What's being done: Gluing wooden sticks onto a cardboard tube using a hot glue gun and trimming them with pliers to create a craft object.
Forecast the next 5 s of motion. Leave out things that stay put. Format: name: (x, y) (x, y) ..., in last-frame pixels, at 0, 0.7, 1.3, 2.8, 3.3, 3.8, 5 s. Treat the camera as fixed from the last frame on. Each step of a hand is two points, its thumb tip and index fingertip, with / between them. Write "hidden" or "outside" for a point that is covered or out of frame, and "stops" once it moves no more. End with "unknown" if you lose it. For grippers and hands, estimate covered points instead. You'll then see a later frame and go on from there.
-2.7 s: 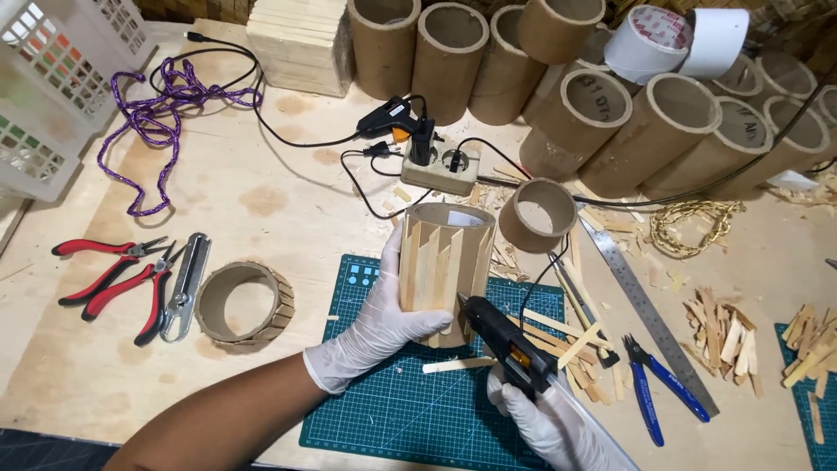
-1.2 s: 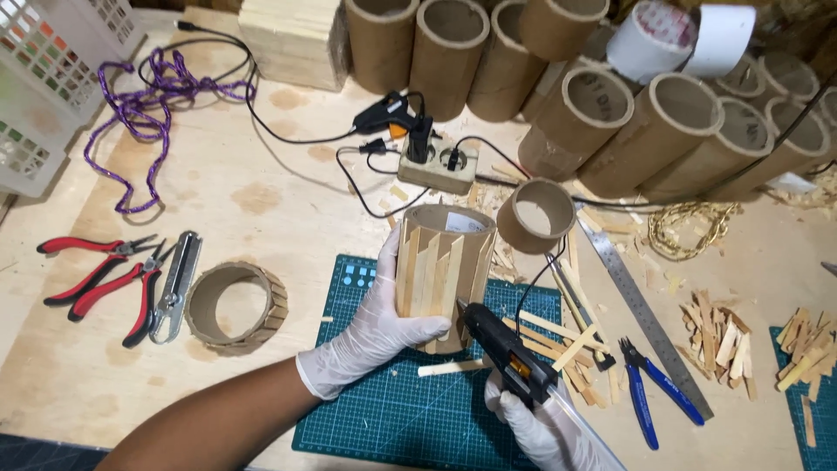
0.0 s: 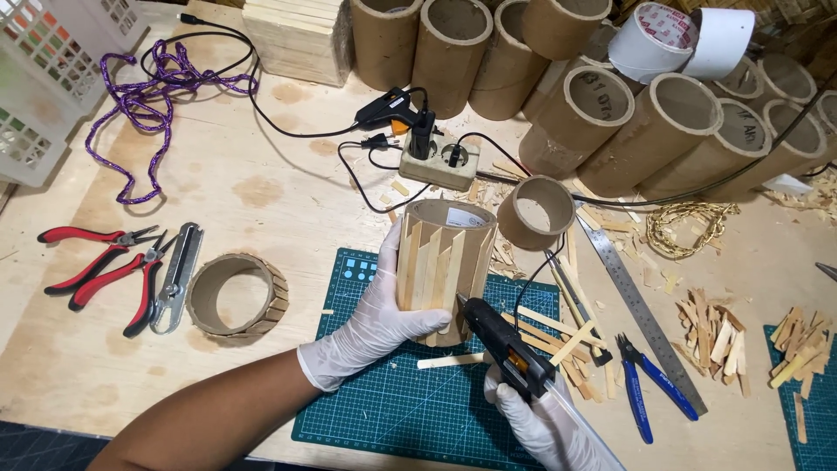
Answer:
black hot glue gun: (505, 345) (502, 347) (498, 350) (561, 230) (563, 209) stops
wooden stick with pointed tip: (454, 360) (454, 360) (454, 360) (454, 360) (454, 360) (454, 360) (464, 374)
left hand: (449, 317)/(401, 215) (447, 311)/(399, 214) (442, 306)/(398, 215) (449, 305)/(400, 213) (457, 306)/(403, 212) (452, 304)/(401, 212) (440, 300)/(399, 213)
right hand: (491, 387)/(479, 375) (491, 379)/(484, 372) (489, 383)/(482, 371) (574, 269)/(576, 226) (730, 280)/(735, 235) (796, 376)/(783, 364) (500, 355)/(506, 362)

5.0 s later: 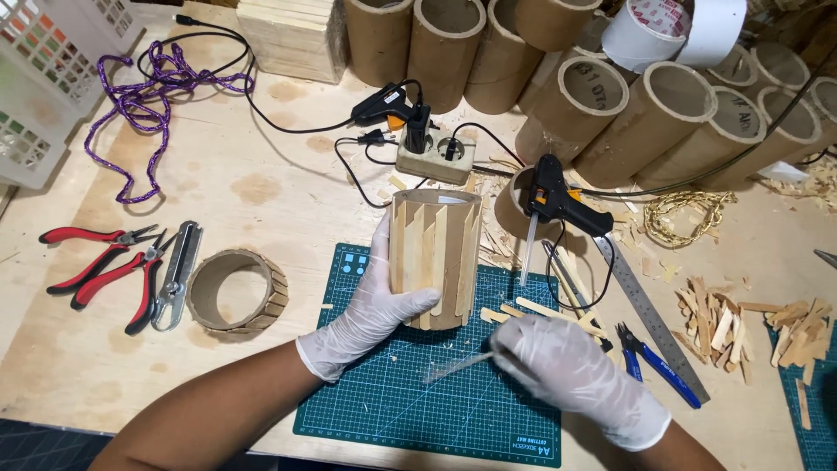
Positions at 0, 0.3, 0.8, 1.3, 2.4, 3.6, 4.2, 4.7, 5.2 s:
wooden stick with pointed tip: (464, 365) (498, 364) (481, 299) (469, 294) (446, 285) (450, 278) (449, 274) stops
left hand: (438, 292)/(397, 206) (439, 291)/(396, 208) (456, 302)/(403, 203) (455, 303)/(403, 207) (454, 300)/(403, 204) (440, 294)/(400, 205) stops
right hand: (500, 347)/(507, 353) (534, 343)/(524, 339) (502, 273)/(498, 259) (488, 261)/(481, 249) (460, 240)/(448, 234) (453, 309)/(459, 273) stops

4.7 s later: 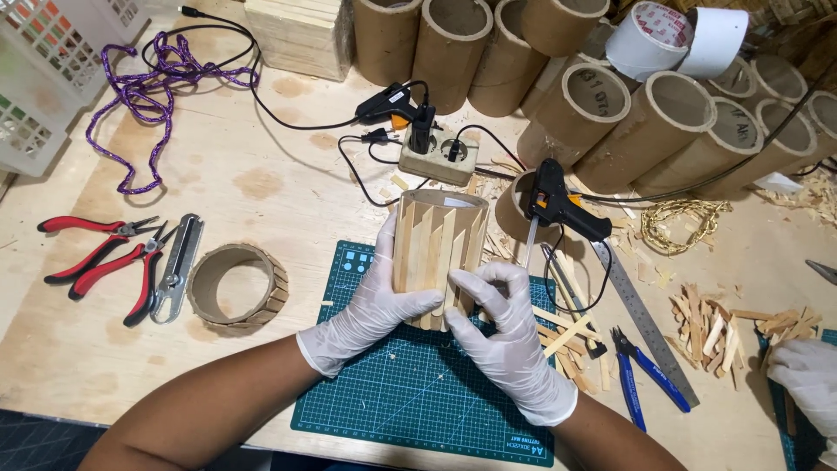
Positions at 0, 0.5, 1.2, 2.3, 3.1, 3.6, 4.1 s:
right hand: (450, 310)/(457, 274) (449, 310)/(456, 274) (449, 309)/(456, 270) (433, 341)/(462, 263) (439, 328)/(452, 276) (442, 331)/(456, 274) (438, 335)/(462, 269)

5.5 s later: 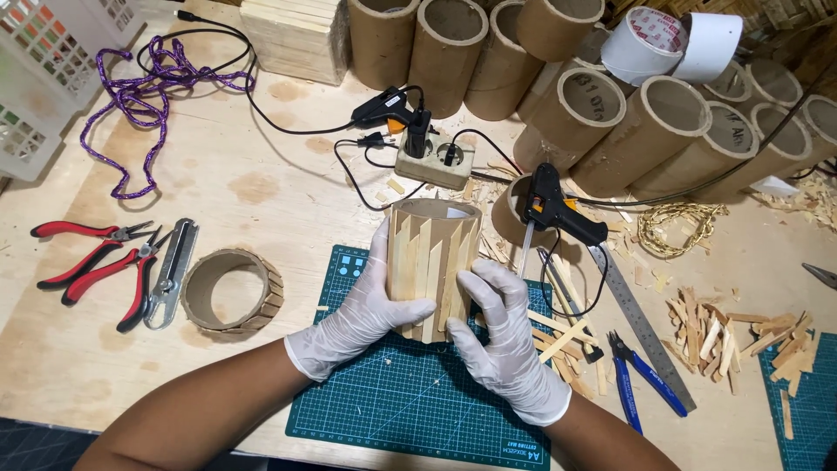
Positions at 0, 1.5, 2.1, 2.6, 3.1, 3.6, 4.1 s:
wooden stick with pointed tip: (432, 290) (444, 311) (440, 298) (433, 285) (431, 282) (444, 303) (443, 295)
left hand: (436, 303)/(400, 209) (446, 325)/(407, 215) (442, 313)/(400, 211) (433, 301)/(398, 210) (431, 295)/(395, 209) (443, 320)/(404, 213) (440, 311)/(401, 212)
right hand: (454, 323)/(465, 275) (471, 307)/(481, 290) (466, 313)/(467, 315) (439, 375)/(441, 379) (427, 417)/(430, 409) (451, 322)/(461, 300) (470, 312)/(472, 311)

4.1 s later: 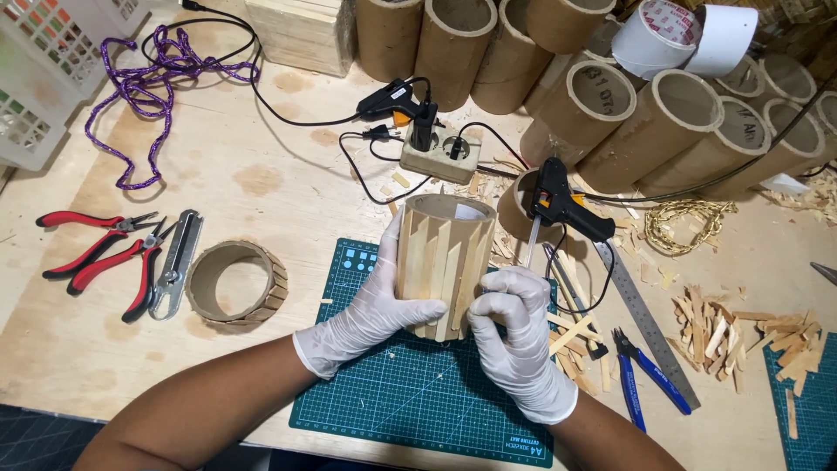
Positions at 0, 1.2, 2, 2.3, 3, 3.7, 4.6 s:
wooden stick with pointed tip: (447, 290) (440, 278) (442, 284) (439, 281) (434, 274) (433, 274) (443, 287)
left hand: (444, 307)/(405, 206) (436, 290)/(400, 205) (456, 306)/(403, 205) (453, 301)/(402, 205) (447, 290)/(400, 200) (430, 287)/(397, 207) (440, 306)/(399, 205)
right hand: (474, 308)/(476, 307) (504, 324)/(505, 331) (485, 288)/(485, 293) (499, 285)/(493, 282) (486, 295)/(474, 299) (475, 348)/(467, 287) (462, 313)/(457, 301)

